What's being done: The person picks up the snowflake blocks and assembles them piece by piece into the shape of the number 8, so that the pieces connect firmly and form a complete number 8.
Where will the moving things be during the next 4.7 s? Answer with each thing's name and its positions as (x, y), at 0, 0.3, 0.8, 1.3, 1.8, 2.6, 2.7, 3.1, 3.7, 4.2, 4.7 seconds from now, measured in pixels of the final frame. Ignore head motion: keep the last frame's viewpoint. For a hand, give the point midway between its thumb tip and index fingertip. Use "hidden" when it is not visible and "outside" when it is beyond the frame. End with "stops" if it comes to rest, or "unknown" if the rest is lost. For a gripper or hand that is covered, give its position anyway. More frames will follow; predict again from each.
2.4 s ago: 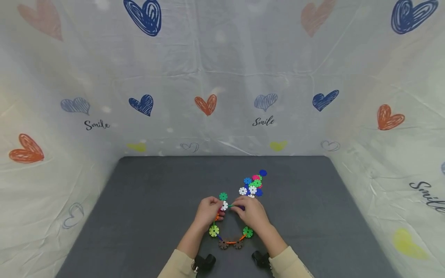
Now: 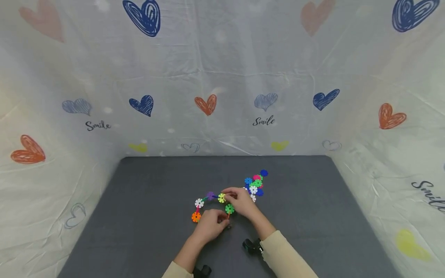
multicolored snowflake block ring assembly: (213, 212) (206, 209) (206, 203) (215, 197) (216, 197) (217, 197) (217, 198) (220, 200) stops
dark green snowflake block: (224, 196) (224, 196) (231, 203) (231, 206) (232, 206) (230, 208) (230, 209) (232, 211) (233, 212) (235, 206) (234, 207)
left hand: (227, 219) (220, 212) (220, 210) (225, 207) (227, 209) (228, 210) (228, 211) (230, 213) (230, 214) (229, 209) (230, 210)
right hand: (223, 193) (223, 195) (230, 204) (231, 206) (233, 207) (231, 208) (232, 209) (233, 210) (232, 211) (233, 207) (234, 207)

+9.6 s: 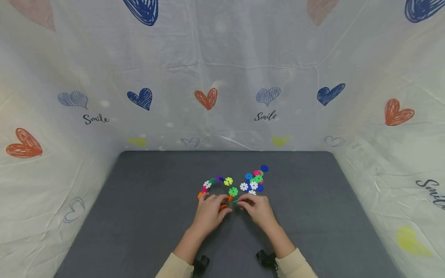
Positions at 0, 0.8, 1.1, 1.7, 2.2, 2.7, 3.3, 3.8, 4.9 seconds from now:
multicolored snowflake block ring assembly: (217, 193) (219, 184) (221, 187) (223, 192) (212, 194) (212, 196) (216, 191) stops
dark green snowflake block: (236, 203) (237, 192) (237, 195) (236, 198) (231, 197) stops
white snowflake block: (252, 193) (252, 193) (252, 193) (252, 193) (252, 193) (251, 195) (239, 197) (236, 195) (234, 199)
left hand: (229, 204) (232, 196) (233, 198) (232, 202) (225, 201) (228, 198) stops
right hand: (235, 203) (239, 193) (240, 195) (238, 199) (253, 192) (250, 197) (237, 196) stops

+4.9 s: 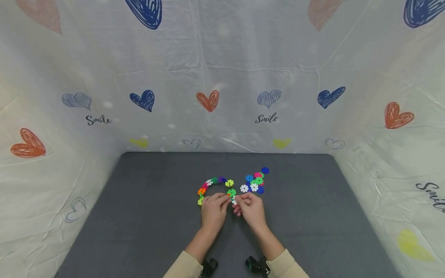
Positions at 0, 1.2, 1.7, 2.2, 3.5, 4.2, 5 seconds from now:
multicolored snowflake block ring assembly: (216, 194) (208, 196) (203, 201) (205, 202) (204, 203) stops
dark green snowflake block: (230, 199) (224, 204) (221, 203) (223, 201) (223, 200) hidden hidden
dark blue snowflake block: (261, 190) (262, 192) (260, 199) (238, 201) (234, 202) (234, 198) (235, 195)
white snowflake block: (254, 187) (254, 187) (254, 187) (254, 187) (254, 187) (259, 192) (241, 195)
right hand: (236, 198) (258, 193) (259, 201) (237, 202) (257, 191) (258, 196) (241, 194)

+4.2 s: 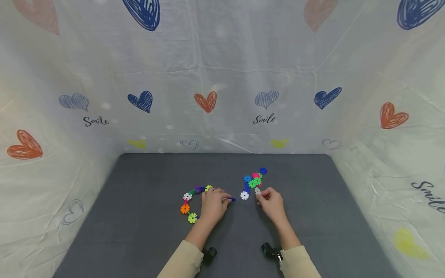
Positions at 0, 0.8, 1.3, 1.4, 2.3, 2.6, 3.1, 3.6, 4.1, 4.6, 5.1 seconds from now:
multicolored snowflake block ring assembly: (201, 205) (203, 207) (202, 207) (201, 207) (203, 219) (226, 219) (224, 218) (206, 217) (205, 218) (208, 222) (209, 226)
dark green snowflake block: hidden hidden hidden hidden hidden (221, 197) (221, 198) (218, 205) (219, 207) (220, 209) (221, 211)
white snowflake block: hidden hidden hidden hidden hidden (216, 195) (217, 192) (219, 198) (222, 200) stops
dark blue snowflake block: (232, 198) (233, 195) (232, 198) (231, 198) (219, 188) (212, 187) (216, 185) (223, 192) hidden hidden hidden
white snowflake block: (257, 192) (241, 195) (239, 198) (238, 198) (221, 183) (209, 181) (215, 178) (227, 186) (229, 189) stops
white snowflake block: (244, 195) (244, 195) (244, 195) (244, 195) (244, 195) (244, 195) (246, 194) (237, 185) (236, 190) stops
left hand: (230, 199) (230, 195) (229, 197) (229, 197) (217, 188) (210, 184) (215, 181) (225, 186) (227, 188) stops
right hand: (257, 196) (240, 194) (238, 196) (238, 196) (250, 192) (246, 193) (245, 195) (235, 187) (234, 190) (235, 193) (236, 193)

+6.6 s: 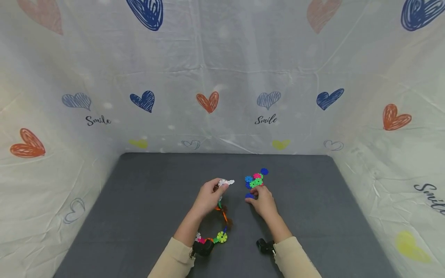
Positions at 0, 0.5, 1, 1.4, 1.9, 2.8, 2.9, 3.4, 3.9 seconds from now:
multicolored snowflake block ring assembly: (211, 224) (211, 222) (212, 224) (212, 223) (214, 216) (218, 217) (218, 216) (219, 221) (219, 225)
white snowflake block: (222, 183) (225, 183) (226, 185) (226, 184) (227, 182) (221, 178) (215, 177) hidden hidden
white snowflake block: (230, 182) (233, 182) (234, 185) (233, 185) (236, 182) (229, 175) (222, 172) (221, 176) (221, 179)
dark blue snowflake block: (250, 196) (249, 182) (242, 184) (241, 184) (244, 182) (235, 171) (227, 168) (224, 170) (224, 174)
left hand: (227, 186) (230, 184) (232, 186) (232, 186) (234, 183) (227, 176) (221, 173) stops
right hand: (246, 198) (242, 184) (239, 180) (238, 181) (242, 178) (249, 175) (252, 179) (252, 186) (252, 186)

